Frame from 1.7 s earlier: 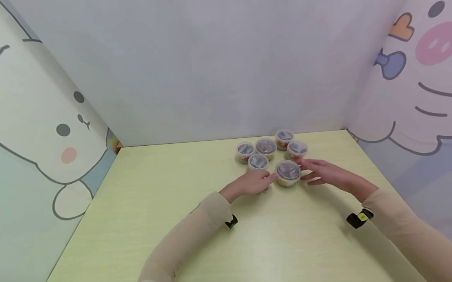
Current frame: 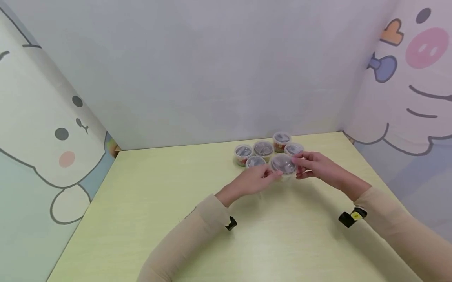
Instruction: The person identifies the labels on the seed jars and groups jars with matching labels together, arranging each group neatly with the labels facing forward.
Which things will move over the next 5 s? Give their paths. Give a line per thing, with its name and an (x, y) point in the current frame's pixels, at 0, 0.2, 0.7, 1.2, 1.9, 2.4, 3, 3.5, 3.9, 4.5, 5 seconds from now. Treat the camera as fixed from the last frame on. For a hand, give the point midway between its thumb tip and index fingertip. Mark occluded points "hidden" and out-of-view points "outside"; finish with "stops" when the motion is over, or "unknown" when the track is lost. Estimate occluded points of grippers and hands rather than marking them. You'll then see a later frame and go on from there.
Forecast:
wide seed jar with yellow label: (283, 167) (279, 162) (263, 154) (254, 154) (251, 159) (249, 159) (248, 158) (248, 154) (245, 151) (243, 153) (240, 156)
left hand: (277, 180) (273, 175) (255, 167) (246, 160) (248, 161) (244, 158) (244, 157) (244, 154) (239, 150) (240, 156) (233, 154)
right hand: (294, 162) (289, 156) (276, 150) (265, 147) (264, 152) (260, 154) (256, 154) (257, 150) (257, 148) (254, 147) (250, 149)

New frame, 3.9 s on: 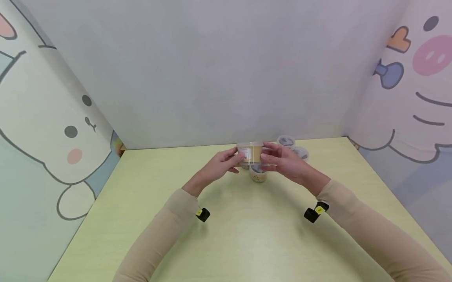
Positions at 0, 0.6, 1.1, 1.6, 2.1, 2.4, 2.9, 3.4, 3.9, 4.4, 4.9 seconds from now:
wide seed jar with yellow label: (250, 153) (248, 155) (244, 158) (240, 160) (234, 162) (223, 162) (203, 154) (193, 151) stops
left hand: (245, 152) (245, 158) (238, 156) (235, 157) (227, 159) (214, 158) (194, 148) (185, 148) (182, 149) (180, 148) (178, 146)
right hand: (262, 150) (259, 149) (255, 152) (250, 154) (245, 154) (235, 153) (211, 146) (200, 144) stops

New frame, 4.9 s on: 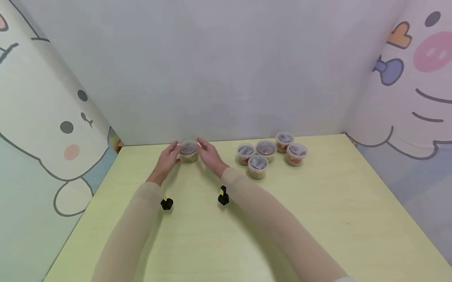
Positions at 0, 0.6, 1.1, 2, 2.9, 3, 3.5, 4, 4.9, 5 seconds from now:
seed jar with orange label: (258, 166) (258, 166) (258, 166) (260, 167) (260, 163) (260, 161) (254, 154) stops
left hand: (176, 143) (198, 142) (235, 157) (252, 170) (254, 165) (254, 160) (248, 151) stops
right hand: (195, 141) (215, 143) (262, 144) (267, 167) (265, 161) (266, 157) (262, 149) (260, 150) stops

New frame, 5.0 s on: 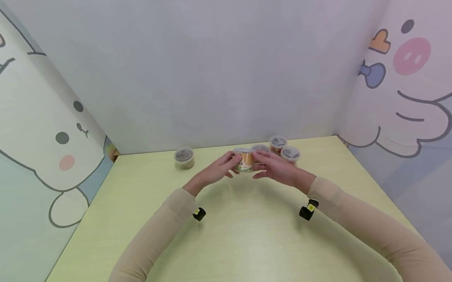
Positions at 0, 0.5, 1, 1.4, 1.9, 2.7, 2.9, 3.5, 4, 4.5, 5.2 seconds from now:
seed jar with orange label: (244, 160) (242, 156) (240, 157) (239, 157) (234, 154) (209, 141) (207, 142) (204, 151) stops
left hand: (241, 158) (234, 152) (232, 152) (232, 152) (226, 149) (202, 139) (199, 138) (199, 148) stops
right hand: (251, 155) (250, 151) (248, 151) (248, 151) (242, 146) (217, 133) (213, 134) (208, 143) (209, 146) stops

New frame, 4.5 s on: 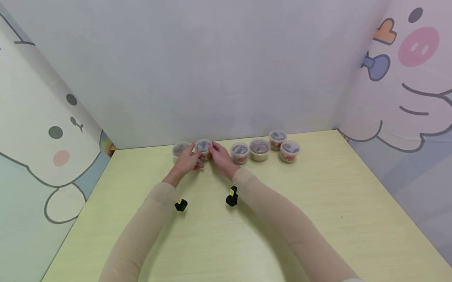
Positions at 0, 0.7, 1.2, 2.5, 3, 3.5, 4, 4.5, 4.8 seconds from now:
left hand: (196, 146) (195, 146) (195, 147) (233, 151) (236, 154) (234, 156) (229, 149) (225, 149) (223, 154)
right hand: (209, 143) (208, 143) (207, 144) (243, 143) (243, 144) (243, 143) (238, 138) (237, 144) (235, 150)

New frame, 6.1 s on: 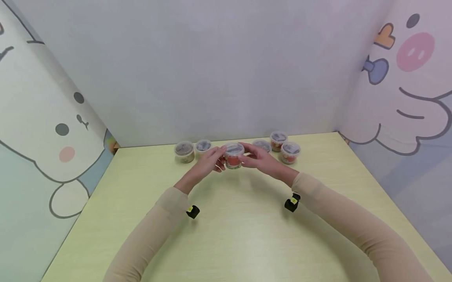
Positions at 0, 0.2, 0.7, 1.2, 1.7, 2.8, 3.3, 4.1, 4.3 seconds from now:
seed jar with red label: (234, 155) (234, 155) (234, 155) (233, 155) (234, 154) (233, 151) (230, 153) (206, 159) (192, 167)
left hand: (225, 154) (225, 154) (227, 148) (227, 149) (228, 146) (226, 144) (224, 145) (199, 152) (185, 158)
right hand: (238, 151) (238, 151) (239, 150) (239, 149) (241, 146) (238, 145) (236, 147) (212, 154) (196, 162)

